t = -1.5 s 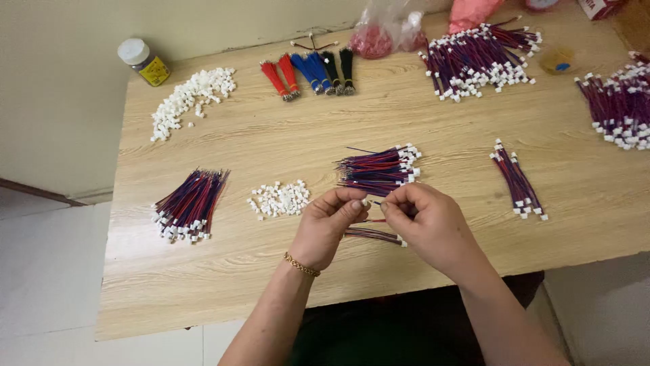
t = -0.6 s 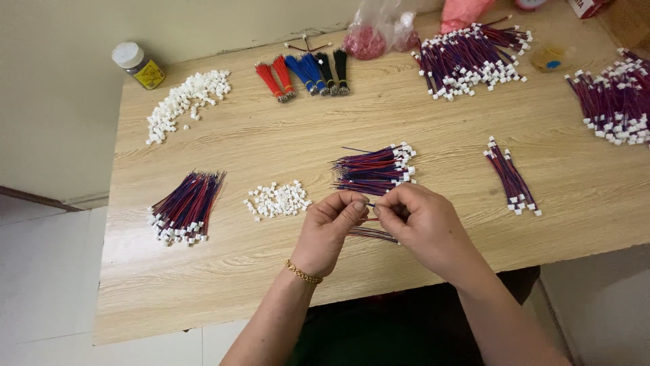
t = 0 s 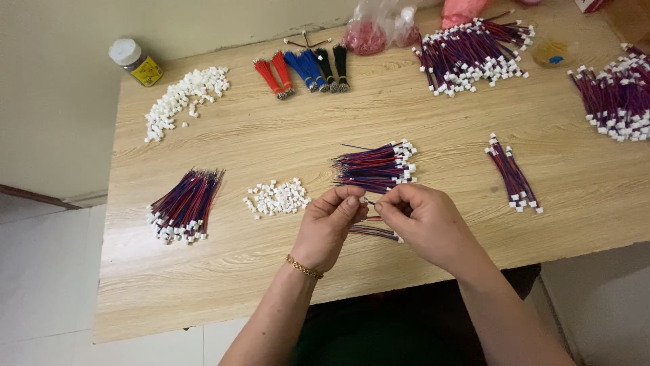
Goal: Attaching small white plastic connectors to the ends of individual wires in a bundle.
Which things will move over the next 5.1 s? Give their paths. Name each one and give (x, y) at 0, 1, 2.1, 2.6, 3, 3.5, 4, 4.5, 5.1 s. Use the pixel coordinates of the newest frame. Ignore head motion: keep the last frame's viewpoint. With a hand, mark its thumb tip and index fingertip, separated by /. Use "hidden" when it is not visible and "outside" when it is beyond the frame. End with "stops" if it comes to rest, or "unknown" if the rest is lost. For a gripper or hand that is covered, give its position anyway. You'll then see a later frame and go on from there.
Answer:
red, blue and black wire set: (376, 205) (377, 209) (376, 203) (377, 207) (371, 217) (365, 223) stops
left hand: (356, 198)/(362, 193) (362, 204)/(367, 199) (357, 201)/(362, 195) (360, 205)/(363, 199) (340, 219)/(343, 214) (352, 198)/(345, 178) (383, 193)/(386, 191) (349, 189)/(353, 189) (363, 203)/(363, 200)
right hand: (383, 211)/(383, 214) (379, 210)/(378, 211) (378, 205)/(383, 211) (369, 209)/(375, 210) (403, 207)/(406, 197) (395, 190)/(396, 183) (394, 196)/(401, 175) (424, 169)/(427, 160) (378, 204)/(376, 203)

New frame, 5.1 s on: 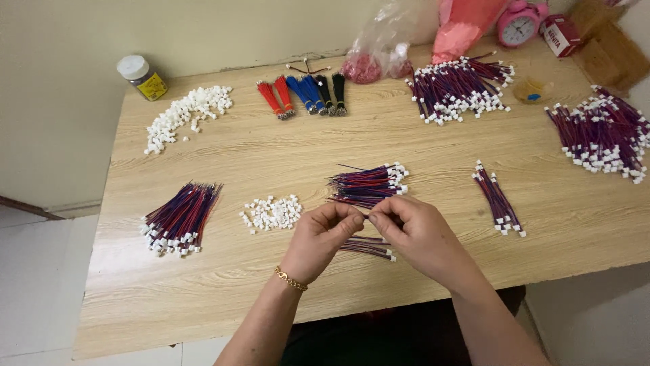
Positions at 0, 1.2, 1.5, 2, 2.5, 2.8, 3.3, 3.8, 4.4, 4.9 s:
left hand: (360, 219)/(360, 216) (292, 193)/(295, 190) (291, 198)/(295, 195) (330, 198)/(332, 189) (360, 222)/(361, 216) (358, 219)/(361, 218) (358, 216)/(362, 217) (359, 217)/(361, 216) (354, 216)/(360, 210) (356, 217)/(361, 211)
right hand: (375, 220)/(372, 219) (376, 218)/(375, 218) (375, 217)/(374, 218) (374, 224)/(374, 225) (372, 224)/(374, 224) (372, 224)/(373, 223) (376, 223)/(377, 223) (373, 222)/(375, 225) (380, 225)/(379, 227) (382, 225)/(382, 230)

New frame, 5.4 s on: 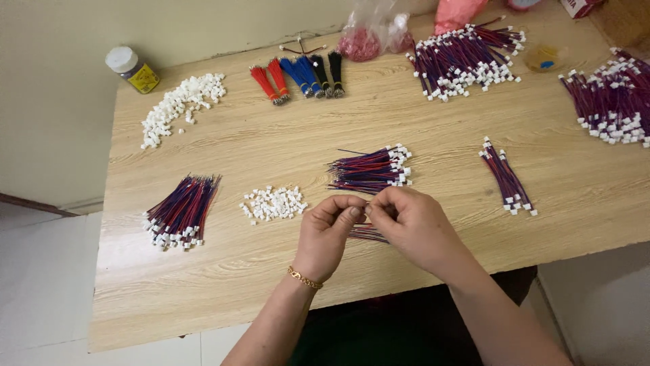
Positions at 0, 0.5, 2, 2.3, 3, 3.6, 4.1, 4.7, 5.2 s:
red, blue and black wire set: (371, 208) (369, 205) (364, 203) (363, 205) (368, 206) (371, 212) (370, 214) (366, 223) (366, 223)
red, blue and black wire set: hidden hidden hidden hidden hidden (358, 201) (371, 203) (375, 205) (380, 202)
left hand: (358, 207)/(363, 200) (352, 201)/(355, 195) (351, 205)/(357, 198) (353, 206)/(357, 198) (352, 206)/(357, 200) (349, 213)/(352, 206) (339, 221)/(341, 215) (381, 210)/(380, 187) (374, 206)/(380, 202)
right hand: (372, 213)/(374, 215) (372, 210)/(376, 212) (370, 209)/(376, 212) (373, 210)/(379, 215) (373, 211)/(379, 217) (366, 216)/(370, 215) (399, 206)/(397, 194) (393, 204)/(392, 191) (400, 199)/(397, 185)

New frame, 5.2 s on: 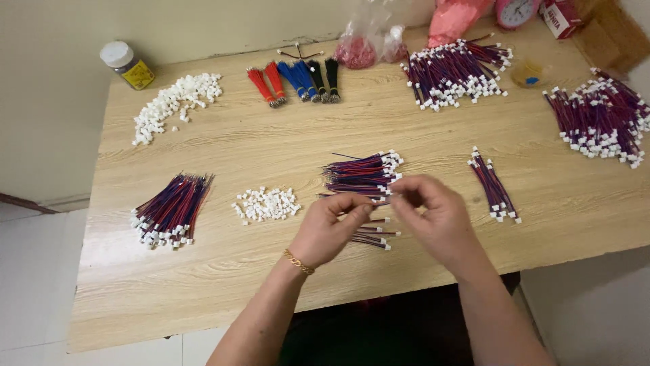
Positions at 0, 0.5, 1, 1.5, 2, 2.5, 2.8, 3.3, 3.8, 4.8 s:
red, blue and black wire set: (374, 204) (360, 204) (360, 203) (357, 206) (360, 203) (360, 203) (360, 207) (365, 214) stops
left hand: (368, 208)/(374, 205) (351, 207)/(356, 206) (349, 205)/(352, 202) (346, 206)/(348, 204) (282, 187)/(282, 183) (287, 191)/(285, 192) (325, 191)/(334, 185) (342, 203)/(350, 201) (344, 206)/(353, 203) (348, 207)/(352, 208)
right hand: (393, 202)/(391, 188) (370, 202)/(368, 202) (369, 208)/(368, 210) (367, 205)/(361, 202) (364, 213)/(364, 214) (365, 214)/(364, 214) (364, 212)/(363, 214) (367, 216)/(370, 218) stops

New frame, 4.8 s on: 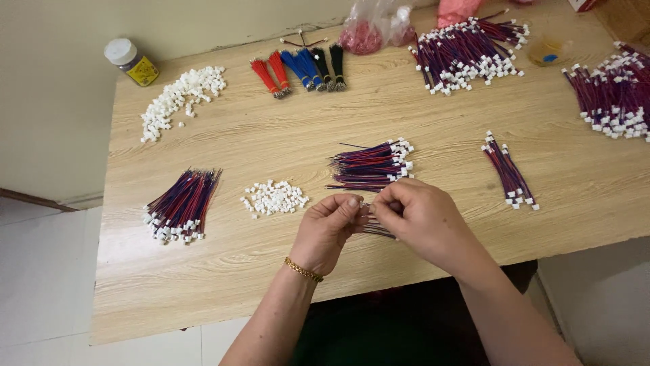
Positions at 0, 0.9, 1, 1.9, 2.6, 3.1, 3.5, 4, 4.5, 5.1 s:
left hand: (355, 199)/(360, 200) (356, 199)/(361, 202) (354, 198)/(360, 201) (349, 195)/(353, 195) (354, 201)/(355, 198) (341, 216)/(341, 213) (343, 210)/(342, 205) (369, 192)/(374, 193) (339, 197)/(343, 199) (351, 200)/(353, 198)
right hand: (377, 207)/(379, 208) (373, 206)/(373, 209) (373, 204)/(372, 210) (363, 205)/(369, 206) (365, 205)/(368, 209) (404, 202)/(405, 196) (381, 197)/(387, 192) (385, 200)/(387, 188) (406, 176)/(404, 167) (373, 201)/(370, 201)

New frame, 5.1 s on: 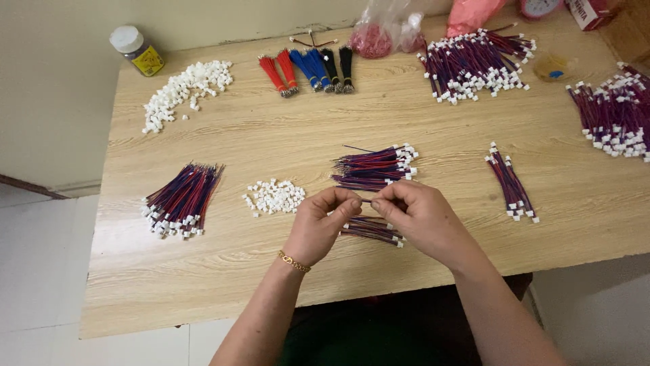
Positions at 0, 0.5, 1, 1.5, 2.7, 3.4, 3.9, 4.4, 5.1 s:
red, blue and black wire set: (368, 200) (361, 209) (366, 202) (370, 200) (379, 211) (386, 215) (386, 216) (386, 216) (380, 214)
left hand: (356, 203)/(359, 202) (355, 209)/(357, 206) (311, 209)/(307, 194) (319, 190)/(316, 183) (356, 209)/(363, 195) (356, 208)/(362, 198) (354, 208)/(361, 199) (356, 211)/(363, 202) (359, 211)/(364, 204)

